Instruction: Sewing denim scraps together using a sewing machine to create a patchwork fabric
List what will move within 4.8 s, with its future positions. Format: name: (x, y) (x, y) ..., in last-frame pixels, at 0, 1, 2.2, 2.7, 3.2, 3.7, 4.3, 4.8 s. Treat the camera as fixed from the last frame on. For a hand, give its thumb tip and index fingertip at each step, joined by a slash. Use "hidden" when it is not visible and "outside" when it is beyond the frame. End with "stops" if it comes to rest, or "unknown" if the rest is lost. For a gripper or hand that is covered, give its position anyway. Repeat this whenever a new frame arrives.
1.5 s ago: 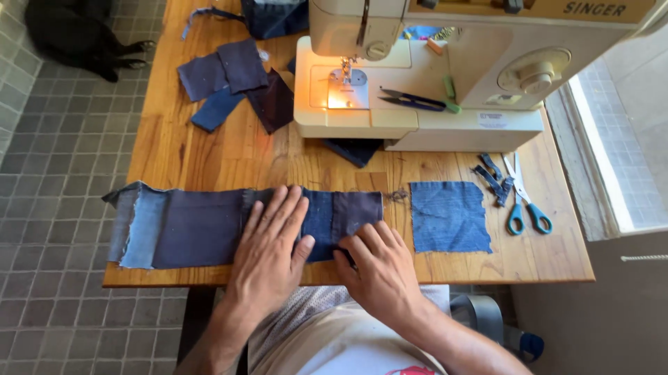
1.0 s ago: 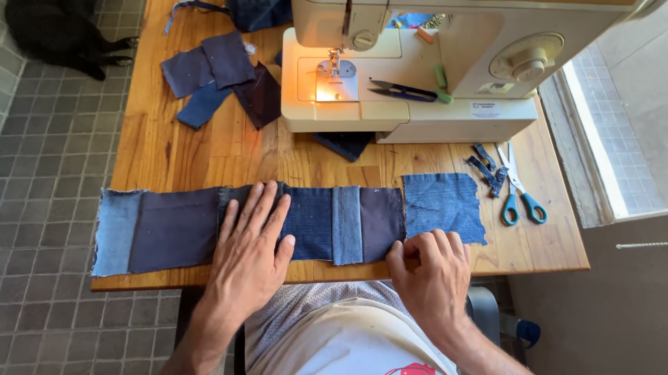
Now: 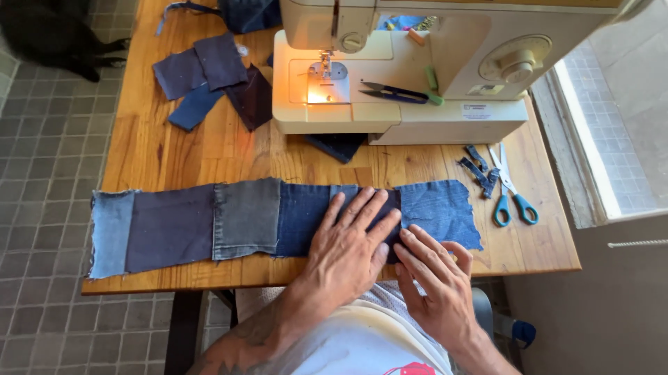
denim patchwork strip: (247, 221) (251, 224) (269, 229) (273, 200) stops
light blue denim square: (439, 214) (439, 214) (439, 214) (460, 217) (393, 250) (363, 228) stops
left hand: (387, 246)/(399, 210) (376, 235)/(376, 219) (395, 264)/(399, 251) (399, 252)/(403, 239) (363, 173)/(404, 185) (383, 197)/(369, 201) (393, 205)/(395, 196) (392, 204)/(395, 197)
right hand: (399, 264)/(392, 249) (382, 226)/(386, 208) (421, 242)/(424, 242) (430, 238)/(432, 231) (431, 243)/(425, 244) (395, 244)/(392, 226) (381, 250)/(385, 236) (380, 251)/(384, 237)

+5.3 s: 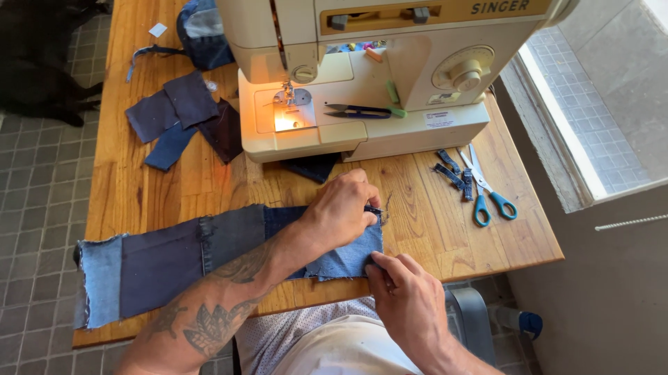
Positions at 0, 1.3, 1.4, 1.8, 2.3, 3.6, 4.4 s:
denim patchwork strip: (232, 240) (222, 248) (219, 247) (224, 246) (218, 252) stops
left hand: (376, 219)/(376, 207) (374, 216)/(371, 198) (373, 214)/(371, 200) (373, 193)/(369, 195) (368, 207)/(367, 201) (375, 214)/(367, 216) (370, 201)/(368, 203)
right hand: (370, 268)/(372, 256) (374, 235)/(375, 234) (373, 236)/(378, 230) (376, 239)/(386, 244) (377, 238)/(386, 244) (371, 223)/(374, 223) (373, 240)/(377, 250)

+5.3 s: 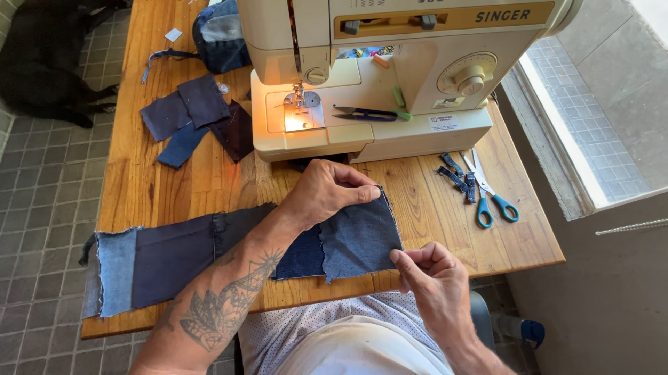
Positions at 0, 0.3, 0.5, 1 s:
left hand: (379, 193)/(378, 190) (379, 194)/(375, 191) (378, 193)/(374, 189) (373, 190)/(361, 177)
right hand: (394, 255)/(403, 265) (391, 257)/(405, 253) (392, 257)/(405, 240) (388, 263)/(403, 234)

